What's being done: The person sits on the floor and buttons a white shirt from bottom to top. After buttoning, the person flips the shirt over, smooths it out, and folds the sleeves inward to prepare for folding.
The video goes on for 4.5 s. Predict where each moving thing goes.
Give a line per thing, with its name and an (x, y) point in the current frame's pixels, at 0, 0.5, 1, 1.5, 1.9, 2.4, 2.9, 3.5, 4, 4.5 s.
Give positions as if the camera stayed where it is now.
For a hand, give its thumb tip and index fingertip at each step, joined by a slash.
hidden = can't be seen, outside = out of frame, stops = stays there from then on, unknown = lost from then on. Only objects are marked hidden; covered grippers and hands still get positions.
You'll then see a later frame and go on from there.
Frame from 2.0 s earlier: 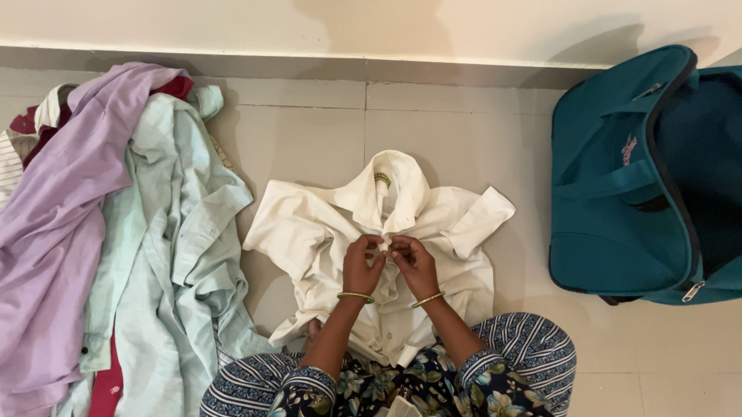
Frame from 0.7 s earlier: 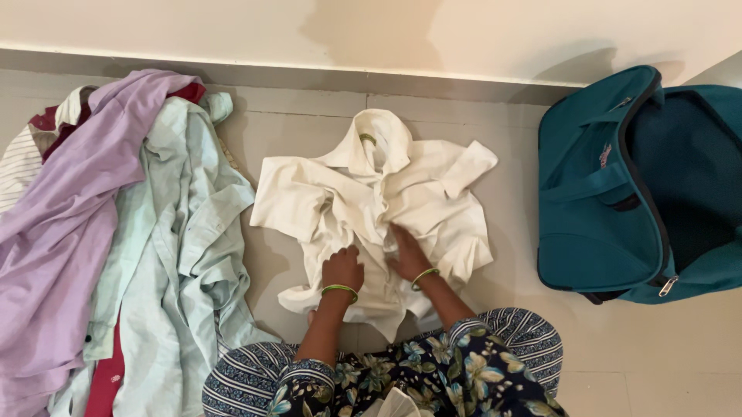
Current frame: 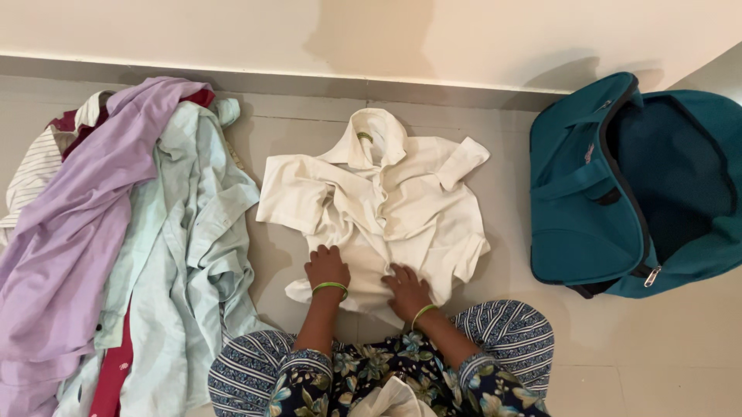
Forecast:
white button-up shirt: (377, 218) (386, 208) (391, 207) (393, 207) (394, 208) (396, 205) (401, 203) (431, 204) (398, 231) (392, 320)
left hand: (345, 267)/(334, 255) (357, 273)/(334, 268) (366, 280)/(355, 285) (368, 262)/(372, 265) (375, 269)/(378, 260) (351, 251)/(355, 242) (360, 232)/(378, 209) (318, 202)/(320, 187) (251, 245)/(243, 226) (190, 256)/(197, 225)
right hand: (390, 305)/(384, 279) (402, 288)/(391, 267) (404, 283)/(402, 258) (372, 311)/(383, 276) (397, 287)/(408, 262) (432, 261)/(439, 243) (481, 260)/(488, 257) (650, 222)/(667, 231) unknown

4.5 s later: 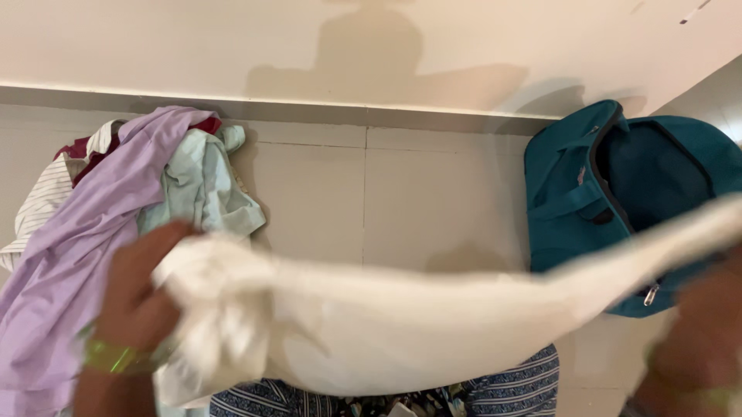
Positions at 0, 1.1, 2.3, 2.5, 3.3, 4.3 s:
white button-up shirt: (388, 324) (374, 234) (377, 224) (377, 223) (371, 187) (372, 231)
left hand: (200, 267)/(207, 238) (325, 282)/(319, 252) (285, 305)/(274, 301) (288, 302)/(273, 284) (257, 198)/(232, 176) (319, 246)/(318, 230)
right hand: (686, 225)/(672, 215) (438, 277)/(433, 248) (498, 321)/(486, 299) (502, 310)/(488, 299) (554, 182)/(553, 180) (426, 250)/(428, 225)

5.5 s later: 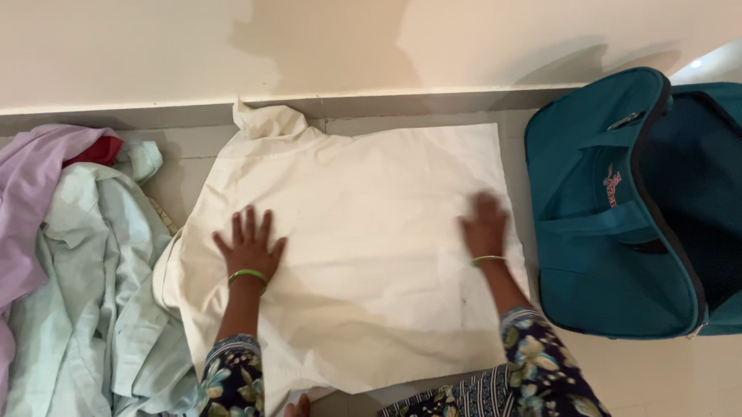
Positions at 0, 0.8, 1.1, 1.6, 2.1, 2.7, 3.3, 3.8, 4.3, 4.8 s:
right hand: (460, 219)/(476, 196) (507, 211)/(519, 206) (509, 216)/(517, 211) (506, 210)/(513, 203) (463, 225)/(461, 211) (510, 231)/(524, 218) (514, 245)/(519, 240) (531, 241)/(524, 223) (517, 253)/(516, 229) (488, 242)/(510, 214)

